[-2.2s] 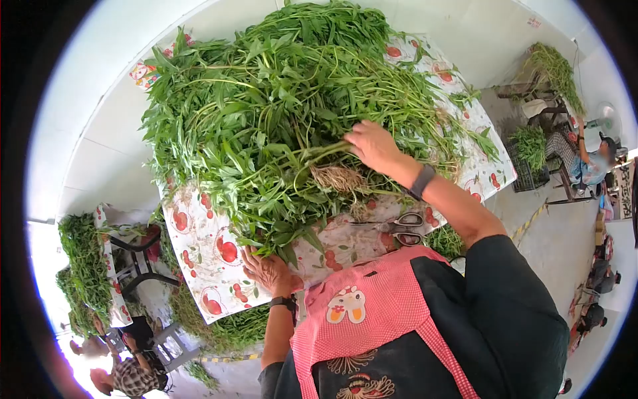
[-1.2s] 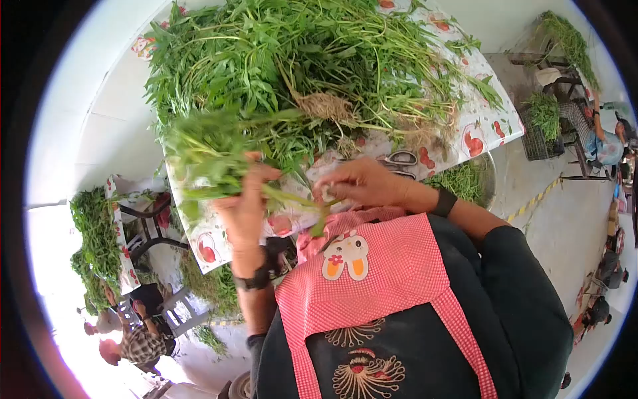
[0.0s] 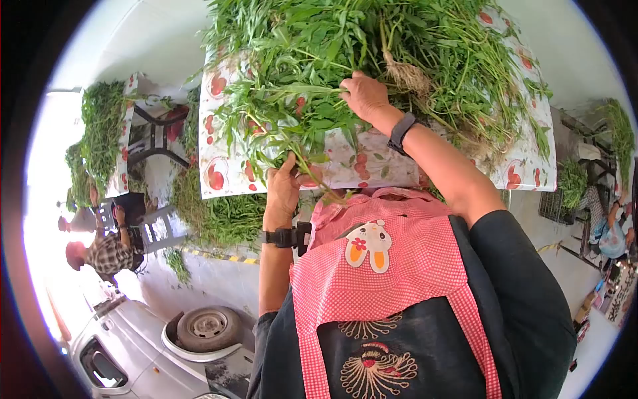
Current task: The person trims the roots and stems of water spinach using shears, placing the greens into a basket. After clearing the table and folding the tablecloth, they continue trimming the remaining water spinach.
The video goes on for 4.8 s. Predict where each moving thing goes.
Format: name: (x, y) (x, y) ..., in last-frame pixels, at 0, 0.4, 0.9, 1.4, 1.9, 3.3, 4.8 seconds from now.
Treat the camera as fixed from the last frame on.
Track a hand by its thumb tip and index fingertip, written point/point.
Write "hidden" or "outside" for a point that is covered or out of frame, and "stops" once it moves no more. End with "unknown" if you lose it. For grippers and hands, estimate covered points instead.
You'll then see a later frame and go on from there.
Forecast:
leafy water spinach stalk: (277, 142) (283, 139) (293, 149) (299, 152) (308, 150) (282, 163) (301, 161)
leafy water spinach stalk: (294, 93) (309, 119) (329, 131) (332, 124) (345, 114) (297, 147) (319, 138)
metal shears: (442, 162) (442, 162) (442, 162) (442, 162) hidden (429, 157) (411, 179)
left hand: (288, 154)/(298, 151) (303, 153)/(310, 151) (309, 159)/(300, 156) (347, 161)/(343, 164) (359, 153)/(362, 159) (320, 167)/(320, 173) (328, 163)/(333, 164)
right hand: (341, 95)/(347, 90) (352, 138)/(355, 133) (380, 160)/(378, 153) (369, 154)/(376, 149) (374, 140)/(372, 142) (449, 173)/(448, 154) (414, 187)/(420, 197)

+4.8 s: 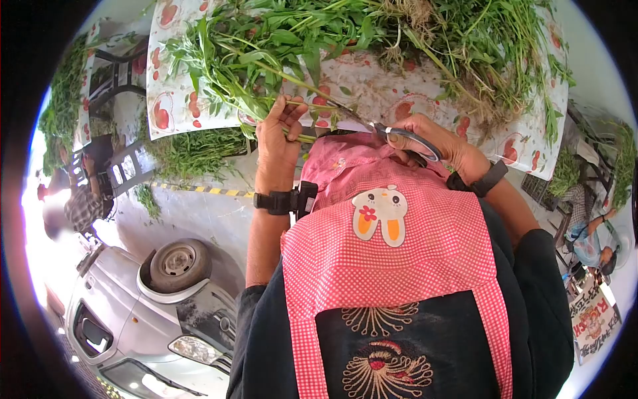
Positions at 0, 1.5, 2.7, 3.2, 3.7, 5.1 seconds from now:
leafy water spinach stalk: (244, 96) (244, 90) (241, 105) (243, 103) (238, 98) (231, 95)
metal shears: (384, 132) (393, 139) (349, 129) (347, 128) (338, 113) (364, 105)
left hand: (279, 98)/(286, 98) (278, 82)/(286, 81) (285, 111)/(291, 110) (291, 107)/(294, 107) (284, 105)/(289, 105) (267, 119)/(275, 116)
right hand: (386, 142)/(393, 154) (402, 166)/(404, 131) (346, 139)/(340, 120) (340, 141)/(340, 124) (335, 132)/(341, 119) (361, 120)/(363, 103)

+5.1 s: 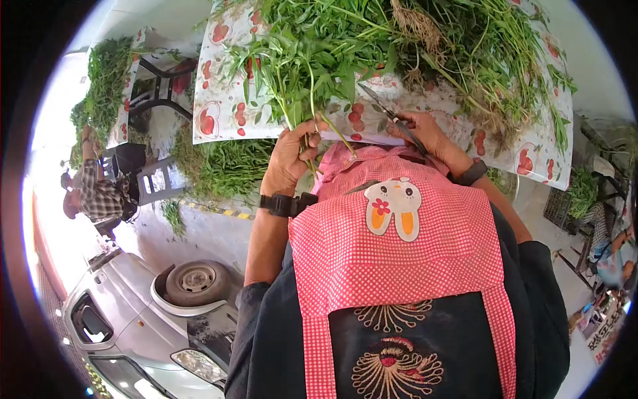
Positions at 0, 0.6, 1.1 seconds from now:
leafy water spinach stalk: (281, 98) (278, 113) (291, 112)
leafy water spinach stalk: (309, 76) (300, 89) (304, 95)
left hand: (311, 121)/(317, 121) (310, 133)/(326, 141) (328, 125)/(344, 131)

